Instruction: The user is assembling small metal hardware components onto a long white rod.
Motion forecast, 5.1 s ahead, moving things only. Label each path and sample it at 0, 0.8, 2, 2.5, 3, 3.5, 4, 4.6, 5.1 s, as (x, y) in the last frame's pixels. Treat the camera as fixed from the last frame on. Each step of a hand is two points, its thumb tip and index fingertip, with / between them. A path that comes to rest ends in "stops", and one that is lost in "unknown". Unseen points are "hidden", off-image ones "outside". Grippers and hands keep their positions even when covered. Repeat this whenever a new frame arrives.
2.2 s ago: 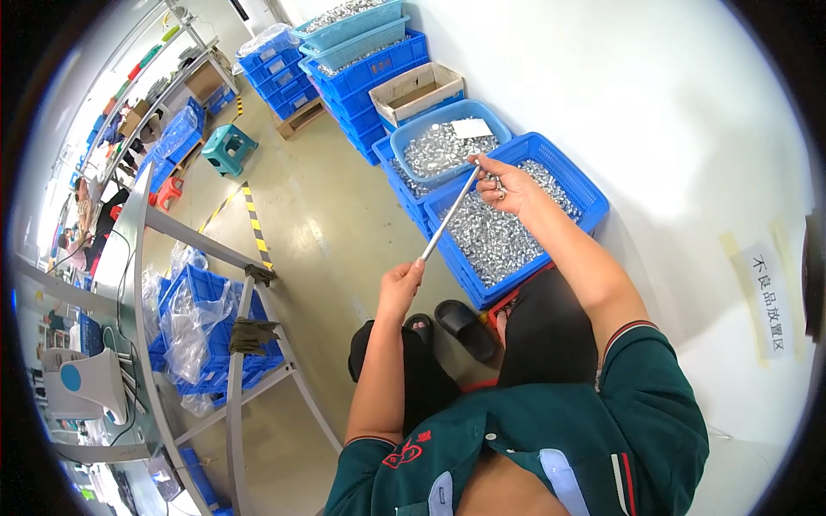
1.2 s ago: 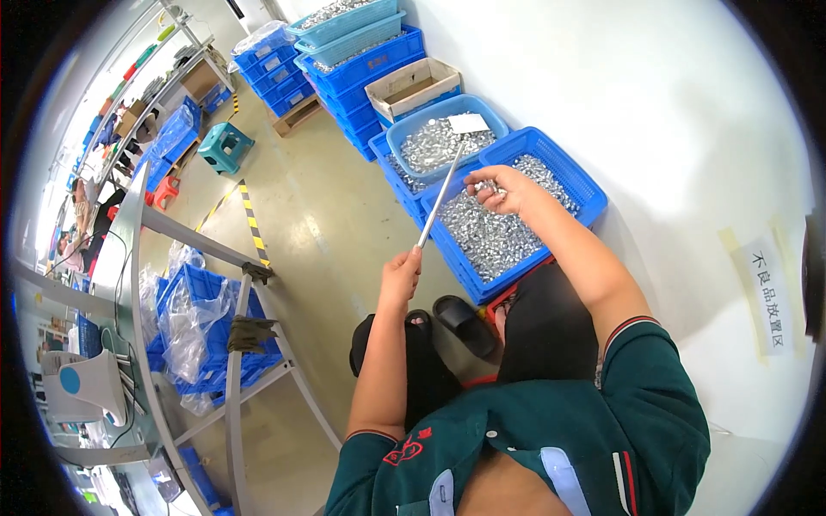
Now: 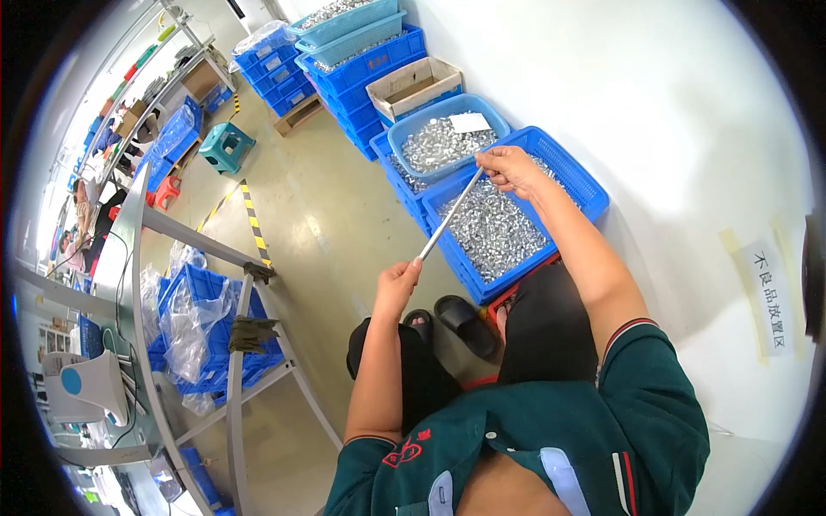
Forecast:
long silvery white rod: (452, 213) (443, 201) (450, 212) (441, 194) (437, 199) (450, 210) (448, 210) (441, 206) (440, 205)
handful of small metal parts: (499, 173) (480, 198) (499, 179) (480, 198) (488, 183) (502, 174) (496, 176) (500, 187) (505, 176)
left hand: (419, 258)/(417, 281) (417, 251)/(416, 273) (418, 256)/(415, 278) (415, 248)/(415, 271) (411, 251)/(410, 273) (421, 257)/(420, 274) (425, 254)/(422, 270) (425, 241)/(429, 261) (424, 242)/(427, 259)
right hand: (479, 153)/(482, 165) (464, 187)/(464, 194) (479, 154)/(475, 167) (462, 186)/(459, 196) (474, 168)/(468, 178) (489, 154)/(488, 162) (479, 152)/(476, 160) (480, 171)/(473, 173) (487, 158)/(485, 164)

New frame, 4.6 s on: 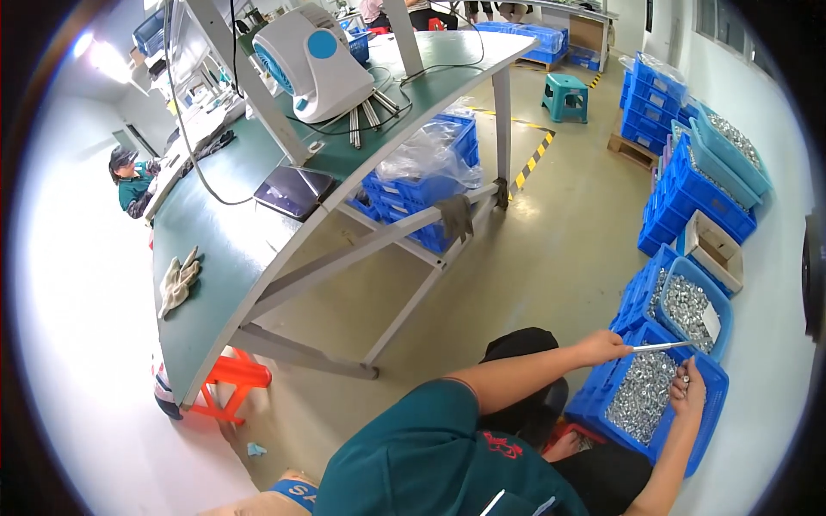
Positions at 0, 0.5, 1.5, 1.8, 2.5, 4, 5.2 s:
left hand: (630, 348)/(612, 359) (628, 347)/(612, 356) (618, 350)/(604, 351) (621, 349)/(604, 356) (615, 351)/(593, 356) (619, 337)/(601, 347) (614, 350)/(593, 355)
right hand: (690, 360)/(685, 355) (699, 359)/(694, 359) (682, 351)/(675, 357) (696, 361)/(690, 361) (705, 361)/(704, 364) (683, 362)/(673, 364) (705, 359)/(698, 359)

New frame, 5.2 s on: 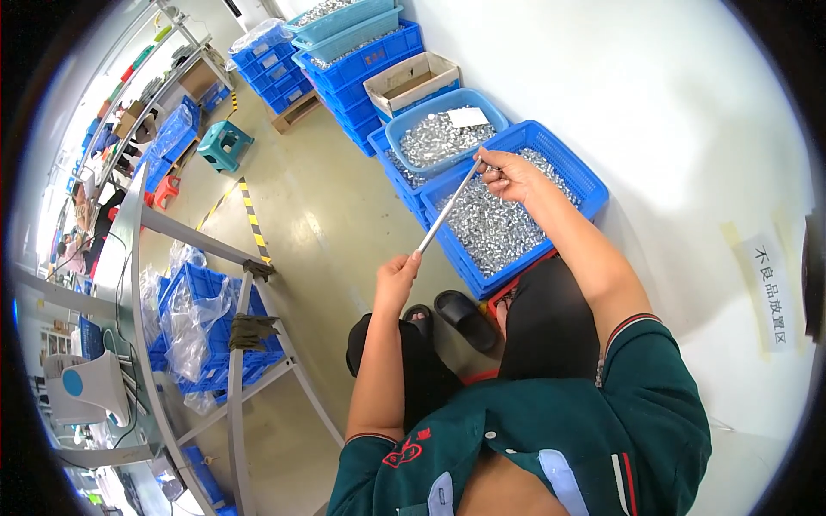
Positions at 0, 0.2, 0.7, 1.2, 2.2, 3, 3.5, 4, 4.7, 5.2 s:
handful of small metal parts: (494, 174) (496, 172) (483, 183) (501, 173) (497, 175) (496, 170) (479, 191) (499, 173) (473, 200) (506, 170)
right hand: (482, 149)/(479, 158) (478, 154)/(477, 160) (469, 167)/(462, 176) (485, 148)/(488, 156) (481, 151)/(481, 163) (480, 151)/(474, 156) (461, 177)/(454, 183) (486, 148)/(480, 153) (458, 192)/(452, 193) (494, 141)/(490, 153)

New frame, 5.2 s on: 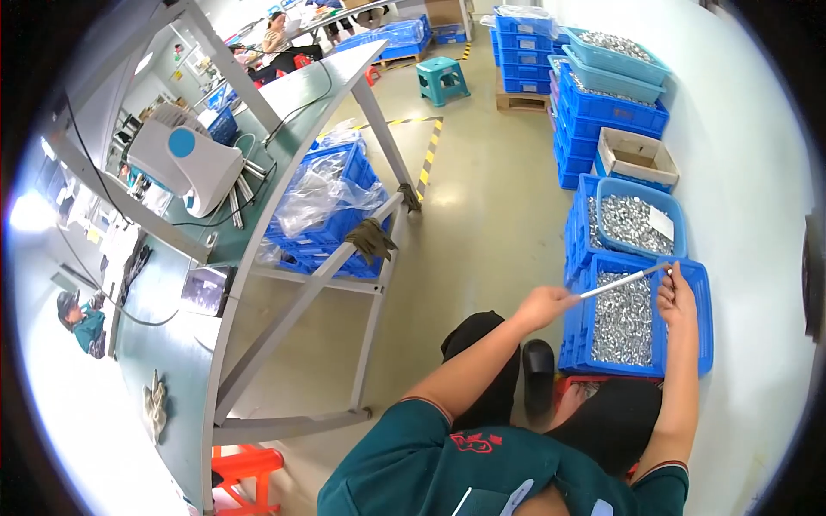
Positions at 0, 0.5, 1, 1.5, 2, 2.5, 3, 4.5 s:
handful of small metal parts: (669, 292) (670, 291) (653, 293) (662, 292) (668, 292) (649, 293) (669, 289) (640, 293)
right hand: (677, 263)/(667, 268) (677, 261)/(668, 265) (655, 262)/(643, 267) (665, 266)/(661, 274) (670, 264)/(666, 270) (645, 282)/(639, 273) (679, 261)/(667, 269) (637, 271)/(634, 277)

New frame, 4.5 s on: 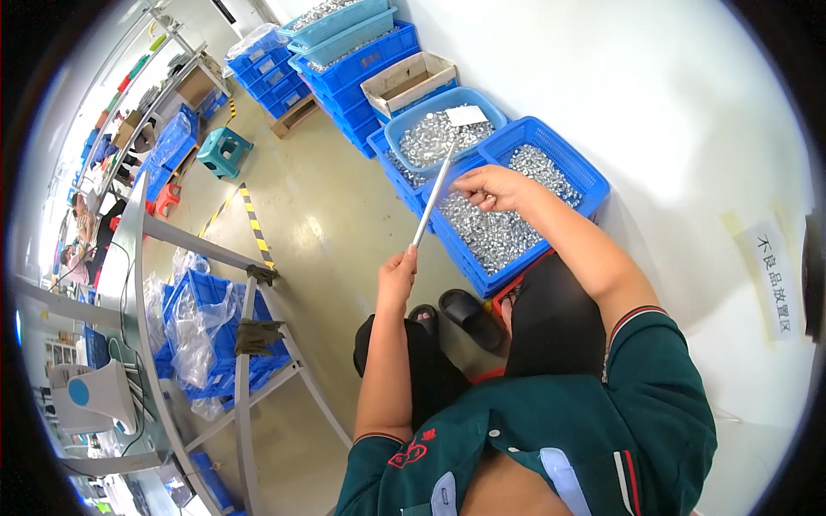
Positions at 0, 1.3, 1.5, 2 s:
long silvery white rod: (434, 196) (449, 206) stops
handful of small metal parts: (478, 193) (496, 169) (493, 169) (489, 169)
right hand: (459, 180)/(461, 186) (486, 151)/(481, 154) (486, 152)/(481, 156) (482, 145)/(477, 157)

